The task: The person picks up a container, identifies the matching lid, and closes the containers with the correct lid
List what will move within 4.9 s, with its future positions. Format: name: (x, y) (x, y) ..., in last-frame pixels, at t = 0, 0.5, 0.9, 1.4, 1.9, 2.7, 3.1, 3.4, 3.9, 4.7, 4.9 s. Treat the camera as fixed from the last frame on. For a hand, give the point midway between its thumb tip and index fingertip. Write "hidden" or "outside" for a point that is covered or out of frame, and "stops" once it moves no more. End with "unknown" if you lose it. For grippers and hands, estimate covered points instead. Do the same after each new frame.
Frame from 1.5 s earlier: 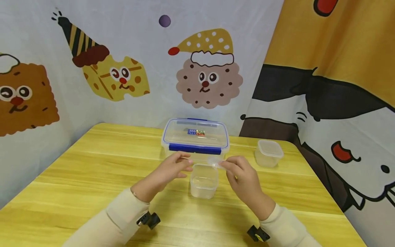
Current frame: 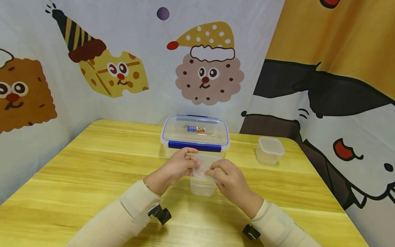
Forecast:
right hand: (212, 173) (214, 173) (222, 167) (226, 163) (224, 158) (215, 159) (214, 160) stops

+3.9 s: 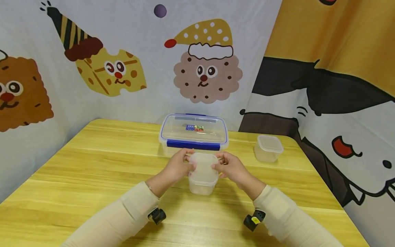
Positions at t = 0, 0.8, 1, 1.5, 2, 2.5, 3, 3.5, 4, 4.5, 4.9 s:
left hand: (196, 160) (196, 160) (195, 160) (195, 159) (195, 160) (195, 160) (194, 162) (194, 163) (195, 163) (195, 166) (195, 169)

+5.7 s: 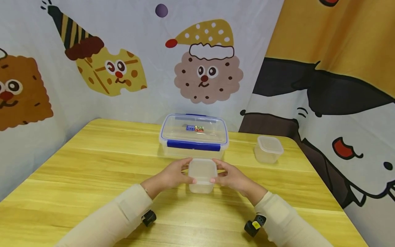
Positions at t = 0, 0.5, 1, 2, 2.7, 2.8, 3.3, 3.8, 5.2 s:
left hand: (195, 170) (195, 170) (195, 171) (194, 169) (194, 162) (194, 162) (194, 163) (194, 162) (190, 178)
right hand: (211, 169) (212, 171) (211, 172) (213, 170) (214, 164) (214, 164) (213, 165) (214, 164) (216, 177)

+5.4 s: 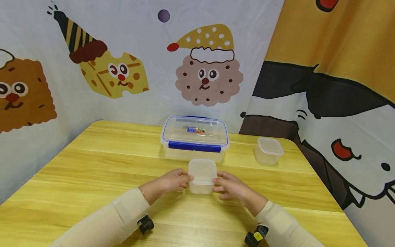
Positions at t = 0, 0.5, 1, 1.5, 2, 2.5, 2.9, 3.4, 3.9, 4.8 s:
small translucent square lid: (202, 171) (200, 171) (196, 169) (187, 167) (179, 165) (170, 160) (163, 156) (151, 152) (144, 148) (135, 140)
small translucent square container: (202, 182) (199, 182) (196, 180) (187, 177) (179, 175) (170, 171) (163, 167) (151, 162) (144, 157) (135, 150)
left hand: (192, 179) (190, 179) (184, 176) (175, 174) (167, 172) (159, 167) (150, 162) (139, 158) (131, 153) (122, 145)
right hand: (215, 178) (212, 179) (209, 176) (199, 175) (191, 172) (182, 168) (175, 163) (164, 158) (156, 154) (146, 145)

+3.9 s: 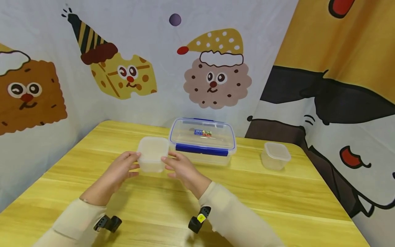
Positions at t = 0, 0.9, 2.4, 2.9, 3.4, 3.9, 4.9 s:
small translucent square lid: (152, 150) (144, 142) (141, 134) (140, 134) (140, 135) (139, 133) hidden
small translucent square container: (152, 159) (144, 151) (141, 143) (140, 142) (140, 142) (139, 140) hidden
left hand: (140, 154) (131, 146) (129, 139) stops
right hand: (164, 156) (154, 146) (150, 139) (149, 138) (148, 140) (146, 139) unknown

